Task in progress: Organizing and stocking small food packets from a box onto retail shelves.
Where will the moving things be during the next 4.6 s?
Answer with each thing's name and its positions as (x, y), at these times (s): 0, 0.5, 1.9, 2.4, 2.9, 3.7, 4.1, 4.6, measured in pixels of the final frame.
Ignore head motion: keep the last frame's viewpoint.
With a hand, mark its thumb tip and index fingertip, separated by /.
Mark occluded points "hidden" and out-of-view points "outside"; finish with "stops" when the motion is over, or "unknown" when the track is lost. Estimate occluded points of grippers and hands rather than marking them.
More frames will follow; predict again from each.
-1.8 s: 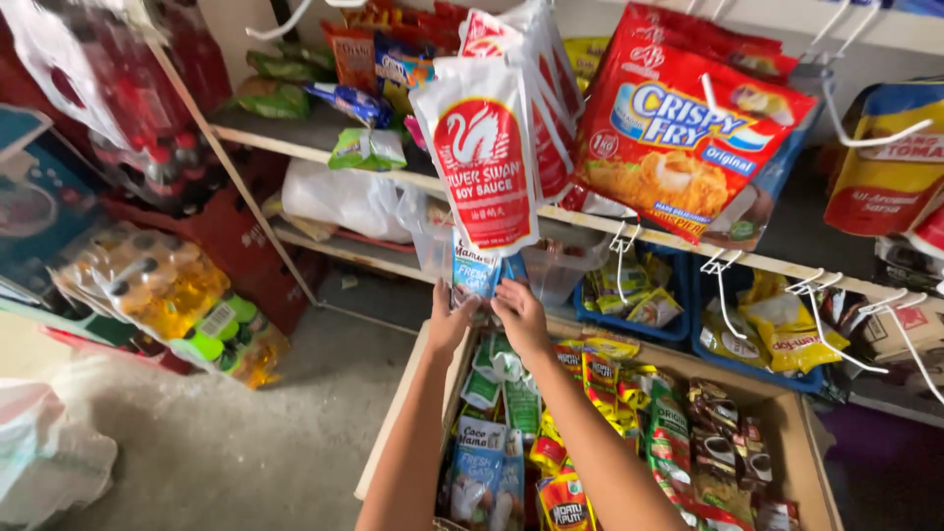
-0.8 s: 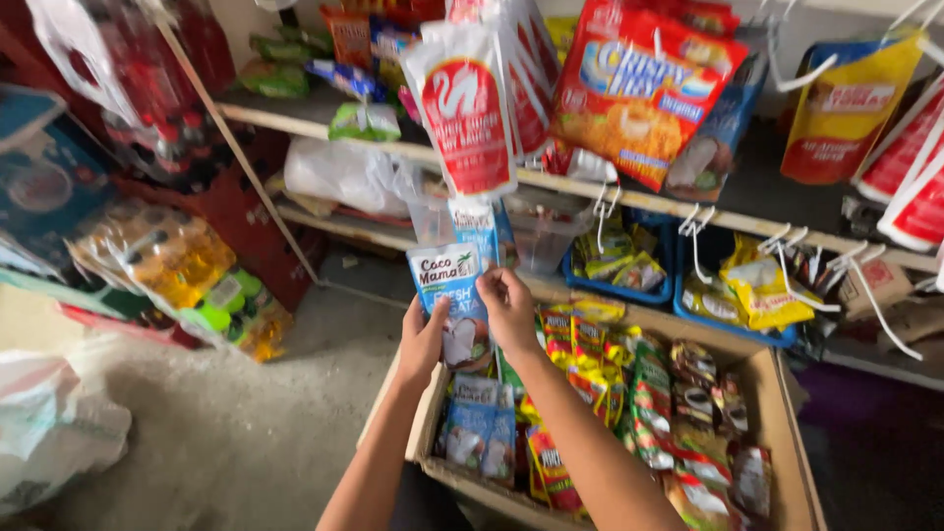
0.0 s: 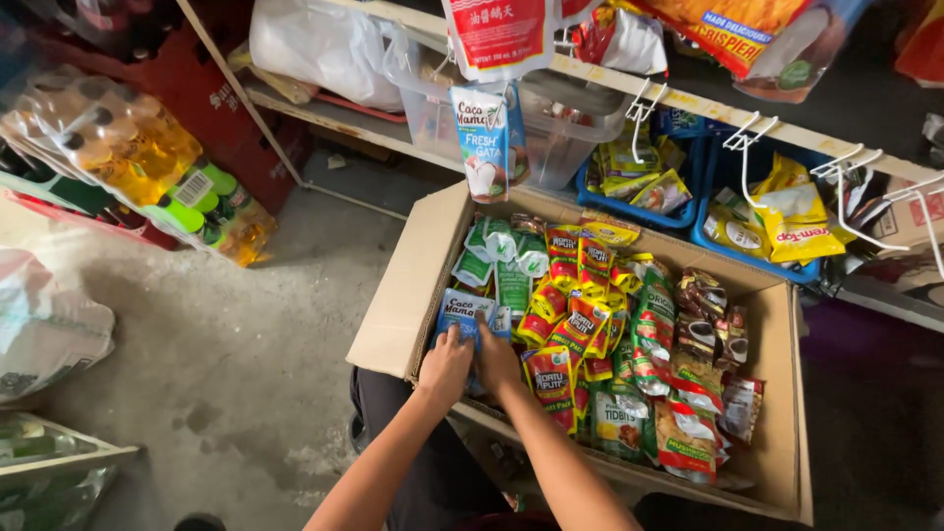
blue Coco Mama coconut milk pouch: (484, 140) (484, 140) (459, 189) (493, 332) (506, 344) (515, 318) stops
blue Coco Mama coconut milk pouch: hidden hidden (499, 130) (499, 130) (499, 130) (499, 130) (499, 118) (481, 179)
left hand: (459, 368)/(467, 346) (485, 345)/(486, 304) (448, 220)/(460, 208) (480, 346)/(457, 303) (482, 392)/(493, 326) (492, 225)/(491, 210) (447, 121)/(457, 116) (453, 163)/(458, 155)
right hand: (477, 355)/(480, 311) (472, 302)/(475, 289) (482, 158)/(486, 169) (504, 316)/(528, 287) (513, 359)/(507, 341) (505, 235)/(511, 212) (507, 152)/(528, 105) (503, 160)/(506, 161)

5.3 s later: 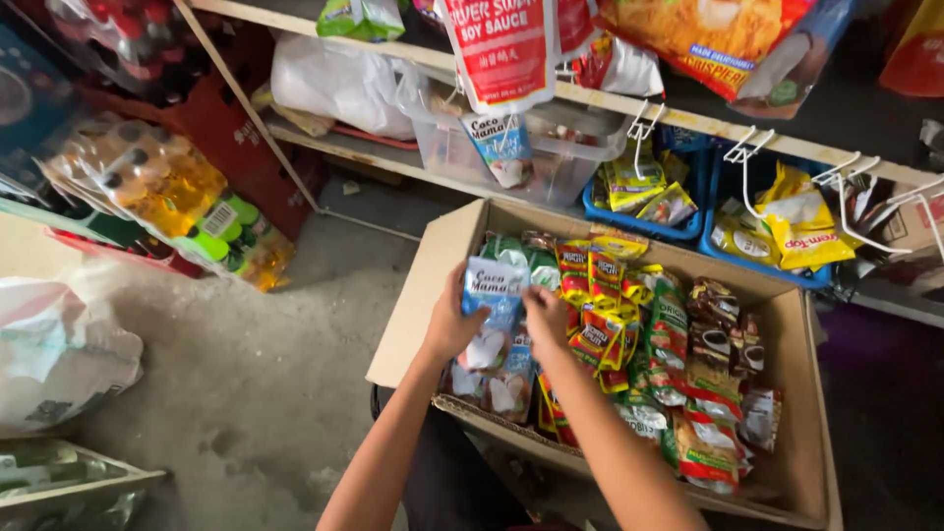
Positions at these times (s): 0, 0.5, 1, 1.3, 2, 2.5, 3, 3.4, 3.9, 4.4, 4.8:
blue Coco Mama coconut milk pouch: (490, 310) (484, 353) (485, 350) (466, 368) stops
blue Coco Mama coconut milk pouch: (501, 148) (501, 148) (501, 148) (501, 148) (491, 176) (478, 214) (519, 344) (520, 370) (517, 367) (502, 383) (502, 383)
Silver Swan soy sauce pouch: (499, 38) (499, 38) (499, 38) (499, 38) (499, 38) (499, 38) (499, 38) (499, 38) (499, 38) (499, 38) (458, 35)
left hand: (485, 305)/(465, 262) (484, 395)/(485, 377) (493, 400)/(488, 358) (491, 294)/(486, 285) (475, 167)/(473, 169) (454, 194)/(454, 193) (506, 301)/(498, 299) (510, 378)/(507, 339) (513, 392)/(511, 349) (444, 193)/(443, 182) (431, 37)/(398, 2)
right hand: (523, 289)/(522, 291) (492, 384)/(507, 348) (490, 395)/(507, 364) (495, 328)/(508, 325) (508, 162)/(516, 156) (507, 181)/(505, 189) (518, 347)/(553, 301) (522, 398)/(525, 362) (507, 408)/(520, 363) (523, 234)/(532, 207) outside

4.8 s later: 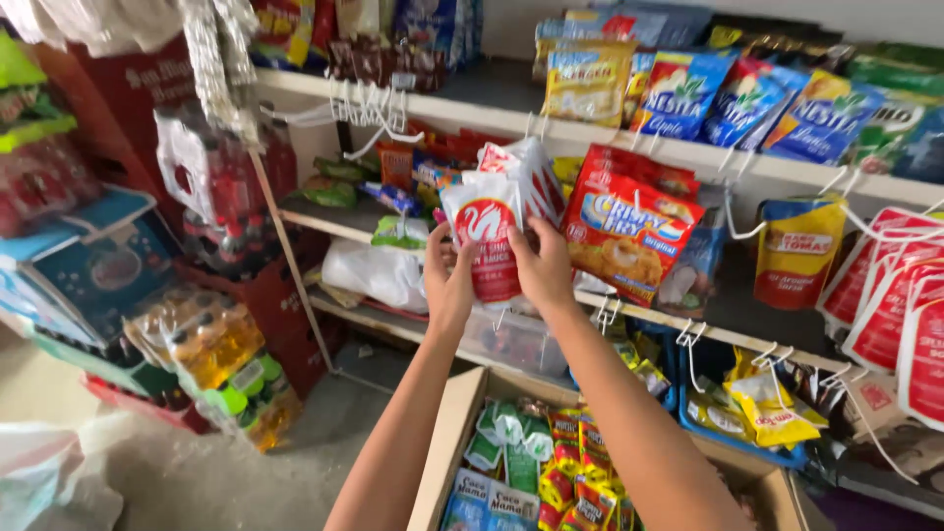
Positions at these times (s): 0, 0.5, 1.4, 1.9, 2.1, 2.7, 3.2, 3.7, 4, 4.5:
Silver Swan soy sauce pouch: (487, 239) (487, 244) (495, 427) (495, 426) (485, 444) stops
Silver Swan soy sauce pouch: hidden hidden (488, 221) (488, 221) (488, 221) (476, 223) (471, 219) (521, 287) (536, 398) (530, 440)
left hand: (472, 240)/(454, 221) (482, 253)/(443, 217) (498, 435)/(480, 400) (490, 454)/(491, 417) (480, 391)/(480, 385) (469, 242)/(447, 225) (472, 239)/(440, 209) (525, 328)/(485, 275) (532, 420)/(515, 371) (527, 468)/(528, 433)
right hand: (507, 226)/(519, 219) (514, 223)/(508, 215) (509, 432)/(514, 418) (496, 456)/(501, 425) (503, 395)/(507, 384) (500, 222)/(511, 208) (504, 208)/(507, 199) (553, 283)/(554, 273) (551, 397)/(560, 389) (536, 467)/(539, 438)

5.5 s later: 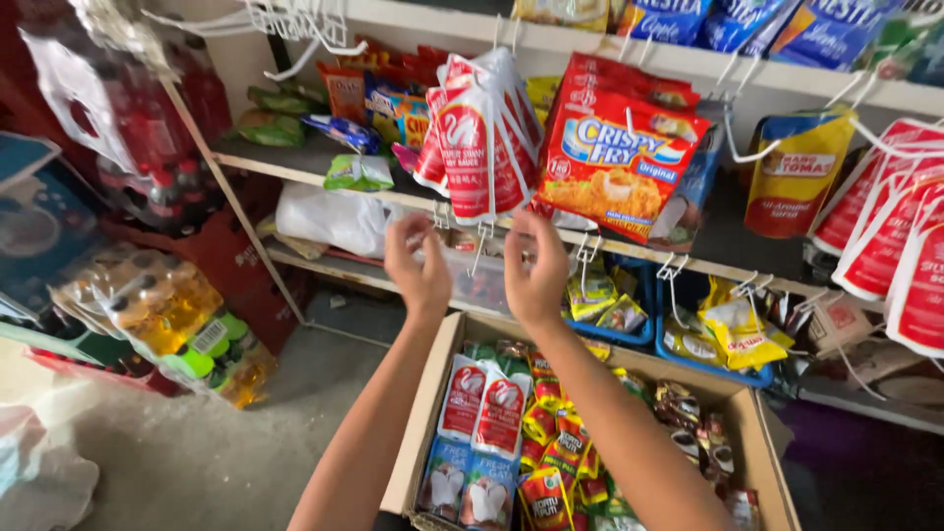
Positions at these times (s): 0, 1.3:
Silver Swan soy sauce pouch: (468, 152) (490, 277)
left hand: (429, 232)/(424, 216) (479, 275)/(457, 242)
right hand: (511, 233)/(517, 214) (501, 292)/(510, 269)

